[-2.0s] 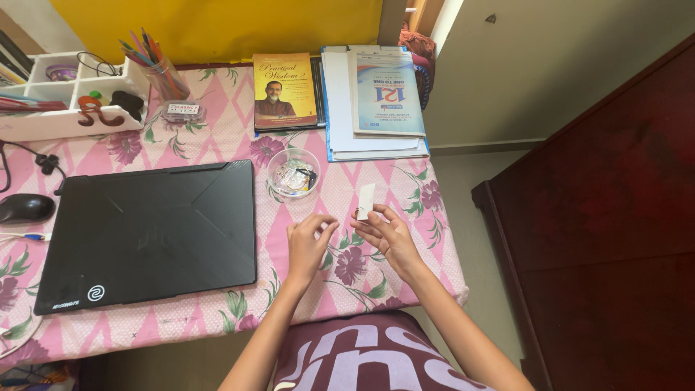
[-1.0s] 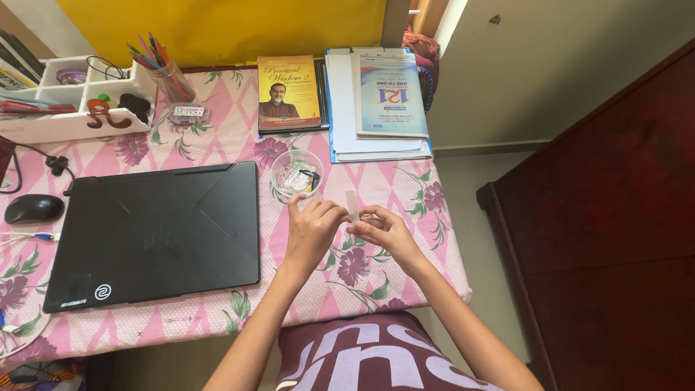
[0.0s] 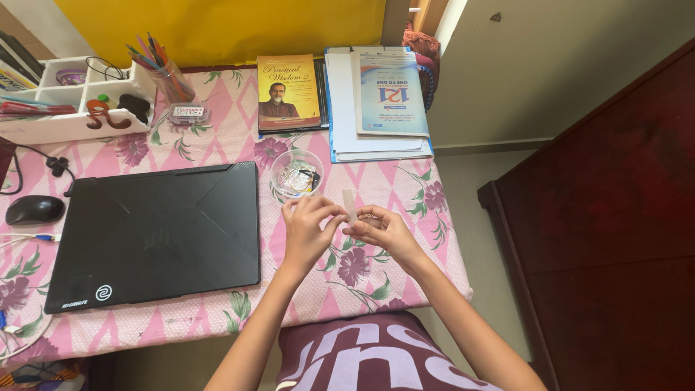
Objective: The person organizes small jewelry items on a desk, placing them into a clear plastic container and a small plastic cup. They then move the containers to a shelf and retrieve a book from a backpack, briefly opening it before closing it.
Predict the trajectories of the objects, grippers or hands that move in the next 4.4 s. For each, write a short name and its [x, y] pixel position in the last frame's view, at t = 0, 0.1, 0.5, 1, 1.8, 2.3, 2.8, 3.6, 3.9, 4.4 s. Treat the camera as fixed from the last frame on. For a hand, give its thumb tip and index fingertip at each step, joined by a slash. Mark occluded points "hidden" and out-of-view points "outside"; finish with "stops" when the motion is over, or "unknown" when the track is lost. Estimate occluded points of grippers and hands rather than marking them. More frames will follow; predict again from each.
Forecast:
white earring card: [350, 205] [350, 204] [347, 201] [346, 200] [343, 197] [343, 199] [352, 201] [350, 239] stops
gold hoop earring: hidden hidden hidden [352, 206] [348, 207] [349, 208] [355, 211] [355, 245] stops
left hand: [344, 217]/[343, 216] [343, 216]/[344, 217] [341, 210]/[339, 210] [345, 207]/[343, 209] [342, 206]/[341, 203] [344, 206]/[342, 208] [349, 207]/[349, 208] [335, 230]/[333, 229] [338, 231]/[335, 229] [341, 231]/[338, 228]
right hand: [358, 223]/[354, 216] [356, 223]/[353, 215] [366, 206]/[345, 206] [359, 208]/[355, 199] [354, 208]/[350, 200] [353, 208]/[350, 201] [360, 212]/[358, 209] [363, 241]/[364, 230] [371, 220]/[370, 212] [372, 230]/[377, 225]

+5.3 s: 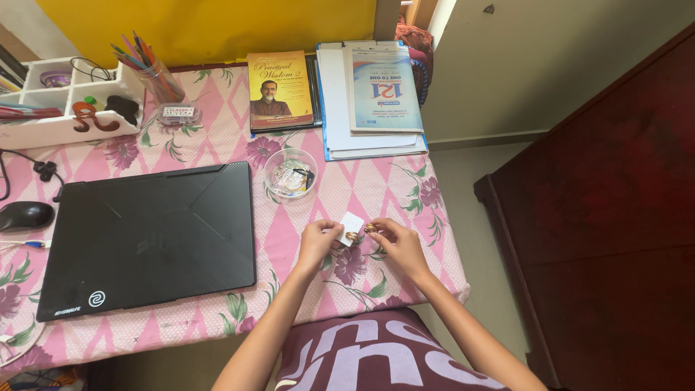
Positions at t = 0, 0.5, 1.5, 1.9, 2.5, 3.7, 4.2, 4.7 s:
white earring card: [350, 228] [355, 217] [368, 215] [364, 218] [362, 216] [358, 223] [353, 217] [352, 225]
left hand: [341, 227]/[341, 228] [346, 218]/[345, 216] [354, 212]/[351, 211] [351, 212]/[349, 213] [349, 212]/[347, 212] [350, 217]/[348, 219] [349, 217]/[348, 217] [347, 218]/[343, 221]
right hand: [373, 236]/[372, 223] [368, 226]/[369, 210] [367, 219]/[363, 207] [365, 220]/[361, 208] [365, 219]/[360, 210] [362, 225]/[358, 218] stops

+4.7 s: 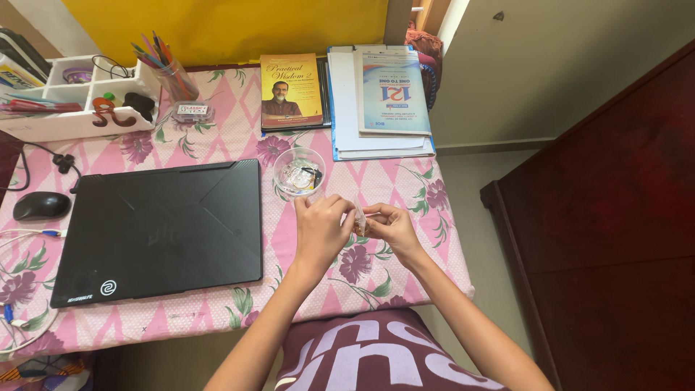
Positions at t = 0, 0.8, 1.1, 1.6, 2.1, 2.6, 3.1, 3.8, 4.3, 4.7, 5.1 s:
white earring card: [359, 218] [375, 208] [369, 216] [374, 202] [364, 203] [363, 205] [360, 189] [341, 199] [327, 204] [314, 211] [301, 203]
gold hoop earring: [359, 230] hidden hidden hidden hidden hidden hidden [335, 210] [321, 211] [306, 218] [298, 213]
gold hoop earring: hidden hidden hidden hidden hidden hidden hidden [348, 205] [335, 211] [320, 215] [309, 208]
left hand: [354, 210]/[351, 214] [363, 206]/[360, 207] [361, 208]/[357, 210] [365, 201]/[362, 196] [363, 206]/[361, 208] [359, 206]/[357, 204] [349, 203]/[348, 197] [326, 208]/[331, 209] [328, 218]/[308, 197] [313, 224]/[296, 204] [290, 212]/[287, 203]
right hand: [367, 219]/[362, 212] [373, 213]/[369, 209] [370, 217]/[365, 212] [378, 207]/[374, 199] [380, 202]/[378, 189] [372, 214]/[366, 204] [359, 204]/[358, 195] [362, 192]/[356, 200] [343, 206]/[340, 207] [320, 220]/[323, 208] [309, 213]/[310, 203]

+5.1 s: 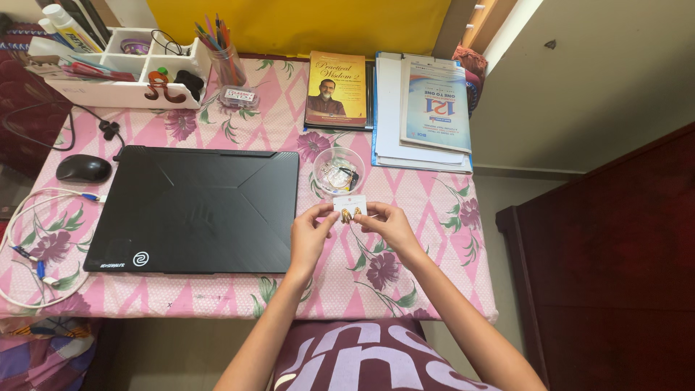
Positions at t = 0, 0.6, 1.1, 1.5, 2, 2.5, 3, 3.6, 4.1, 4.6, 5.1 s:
white earring card: [350, 206] [347, 192] [351, 180] [355, 176] [360, 177] [360, 179] [361, 180] [355, 183] [363, 163] [337, 171] [335, 171]
gold hoop earring: [345, 216] [342, 200] [344, 187] [346, 184] [352, 183] [353, 185] [353, 186] [346, 190] [356, 167] [334, 178] [333, 178]
gold hoop earring: [357, 213] [355, 197] [356, 187] [362, 183] [364, 184] [365, 187] [367, 187] [361, 190] [366, 168] [344, 174] [340, 173]
left hand: [339, 214]/[335, 203] [331, 199]/[330, 195] [347, 199]/[332, 182] [346, 195]/[337, 187] [353, 195]/[345, 200] [359, 200]/[348, 210] [356, 201]/[344, 217] [361, 205]/[342, 221] [313, 195]/[316, 212] [302, 197]/[307, 215] [297, 210]/[303, 226]
right hand: [358, 218]/[356, 207] [367, 197]/[363, 201] [370, 189]/[367, 194] [375, 186]/[371, 190] [377, 188]/[373, 193] [378, 190]/[375, 195] [379, 192]/[376, 196] [374, 194]/[370, 199] [380, 172]/[377, 176] [352, 168]/[355, 168] [354, 166]/[366, 153]

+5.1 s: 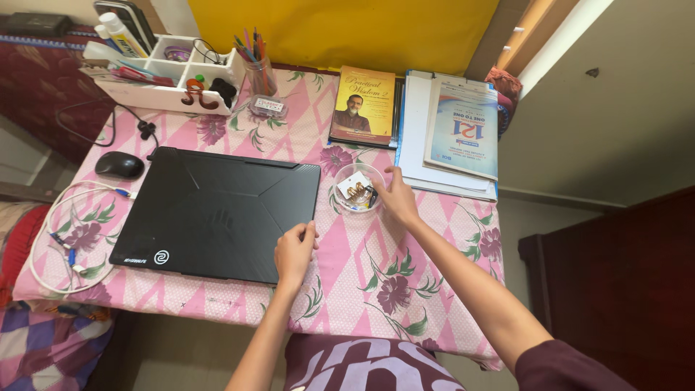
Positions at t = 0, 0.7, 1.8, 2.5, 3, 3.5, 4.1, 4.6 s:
white earring card: [354, 186] [321, 202] outside outside outside hidden hidden hidden
gold hoop earring: [352, 192] [320, 206] outside outside outside outside hidden hidden
gold hoop earring: [359, 188] [327, 199] outside outside outside hidden hidden hidden
clear round plastic container: [358, 189] [328, 210] outside outside hidden hidden hidden hidden
left hand: [312, 223]/[317, 239] [282, 286]/[292, 295] outside outside unknown
right hand: [374, 183]/[387, 170] [353, 199]/[348, 184] outside outside outside unknown

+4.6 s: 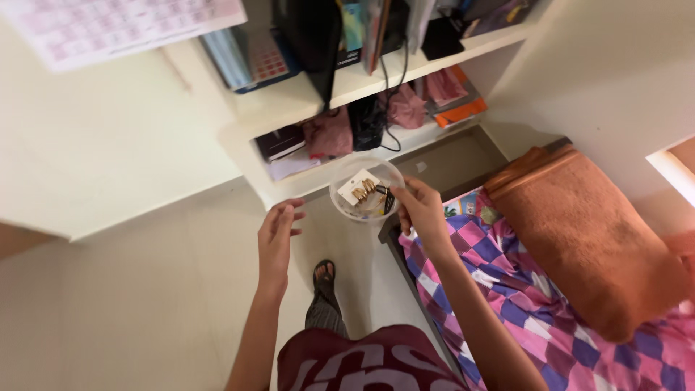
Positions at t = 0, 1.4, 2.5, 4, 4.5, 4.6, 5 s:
white earring card: [358, 187] [434, 22] outside outside outside outside hidden
gold hoop earring: [359, 194] [435, 28] outside hidden hidden hidden hidden
gold hoop earring: [368, 186] [444, 20] outside hidden hidden hidden hidden
clear round plastic container: [367, 189] [442, 29] outside outside outside outside outside
left hand: [288, 205]/[301, 202] [384, 14]/[394, 18] outside outside outside outside outside
right hand: [395, 187]/[391, 176] [470, 17]/[465, 17] outside outside outside outside outside

